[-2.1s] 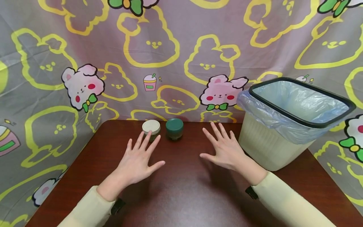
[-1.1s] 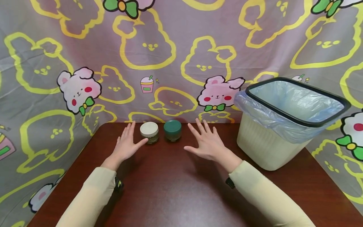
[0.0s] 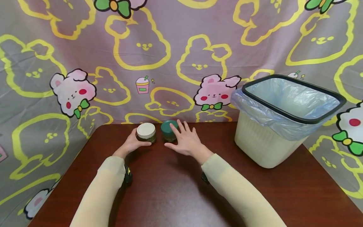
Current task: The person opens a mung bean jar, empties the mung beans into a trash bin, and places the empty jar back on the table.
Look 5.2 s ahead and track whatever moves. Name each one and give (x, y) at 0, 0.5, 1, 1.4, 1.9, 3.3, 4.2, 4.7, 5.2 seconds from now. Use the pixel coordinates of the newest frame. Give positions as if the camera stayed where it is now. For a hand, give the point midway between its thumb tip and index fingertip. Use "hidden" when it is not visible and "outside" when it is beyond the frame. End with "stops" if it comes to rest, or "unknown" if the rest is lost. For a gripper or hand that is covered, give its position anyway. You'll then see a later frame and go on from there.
clear jar of mung beans: (147, 136) (147, 136) (145, 137) (150, 135) (162, 135) (183, 138) (186, 143) (189, 141) (191, 144)
white jar lid: (146, 130) (146, 130) (145, 131) (150, 129) (161, 128) (183, 132) (184, 137) (184, 135) (184, 139)
left hand: (145, 135) (146, 134) (144, 135) (149, 134) (160, 134) (184, 139) (185, 139) (185, 138) (189, 141)

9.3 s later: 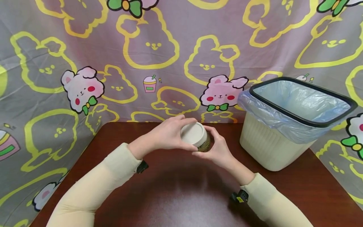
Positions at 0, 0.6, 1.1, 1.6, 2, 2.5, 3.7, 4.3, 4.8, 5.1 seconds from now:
white jar lid: (193, 134) (194, 135) (194, 135) (197, 133) (195, 136) (194, 135) (194, 136) (194, 134) (188, 131) (180, 135)
left hand: (198, 136) (196, 136) (195, 138) (198, 136) (197, 137) (198, 137) (197, 137) (198, 135) (193, 129) (184, 134)

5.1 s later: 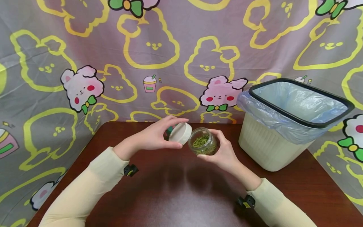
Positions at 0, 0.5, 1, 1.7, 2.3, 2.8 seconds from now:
clear jar of mung beans: (203, 142) (208, 144) (209, 144) (209, 145) (217, 142) (241, 133)
white jar lid: (180, 134) (163, 148) (150, 160) (147, 162) stops
left hand: (185, 134) (167, 148) (154, 161) (151, 164) (163, 148) (193, 131)
right hand: (203, 144) (208, 145) (209, 146) (209, 146) (217, 144) (242, 133)

